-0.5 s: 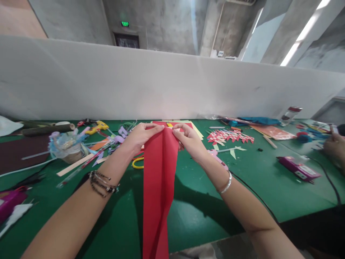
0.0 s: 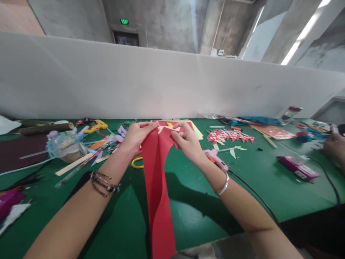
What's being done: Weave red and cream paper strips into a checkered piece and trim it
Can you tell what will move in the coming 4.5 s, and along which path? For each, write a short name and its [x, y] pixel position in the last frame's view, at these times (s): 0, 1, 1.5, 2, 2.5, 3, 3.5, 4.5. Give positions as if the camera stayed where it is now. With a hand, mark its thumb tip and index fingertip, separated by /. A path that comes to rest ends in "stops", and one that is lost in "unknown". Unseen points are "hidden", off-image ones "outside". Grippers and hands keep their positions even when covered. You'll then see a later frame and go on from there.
long creased red paper strip: [158, 183] [164, 156] [168, 172] [166, 176] [166, 163] [168, 153] [163, 163] [165, 160]
left hand: [162, 122]/[158, 125] [158, 122]/[159, 129] [166, 128]/[163, 138] [158, 126]/[154, 140] [154, 125]/[145, 141] [160, 127]/[160, 137] [156, 126]/[157, 136] [167, 140]/[165, 141]
right hand: [171, 131]/[174, 130] [175, 128]/[175, 133] [174, 125]/[177, 132] [172, 128]/[176, 139] [165, 137]/[167, 138] [174, 126]/[178, 138] [172, 128]/[177, 140] [177, 125]/[180, 137]

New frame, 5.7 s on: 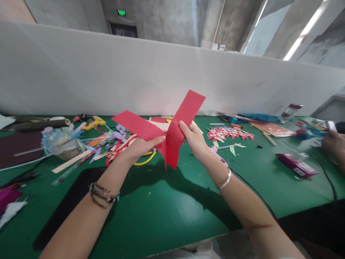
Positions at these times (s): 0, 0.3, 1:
long creased red paper strip: [168, 141] [165, 142] [161, 145]
left hand: [165, 135]/[166, 132] [160, 129]/[158, 134] [160, 126]/[160, 135]
right hand: [179, 121]/[178, 135] [170, 131]/[175, 141] [171, 129]/[181, 145]

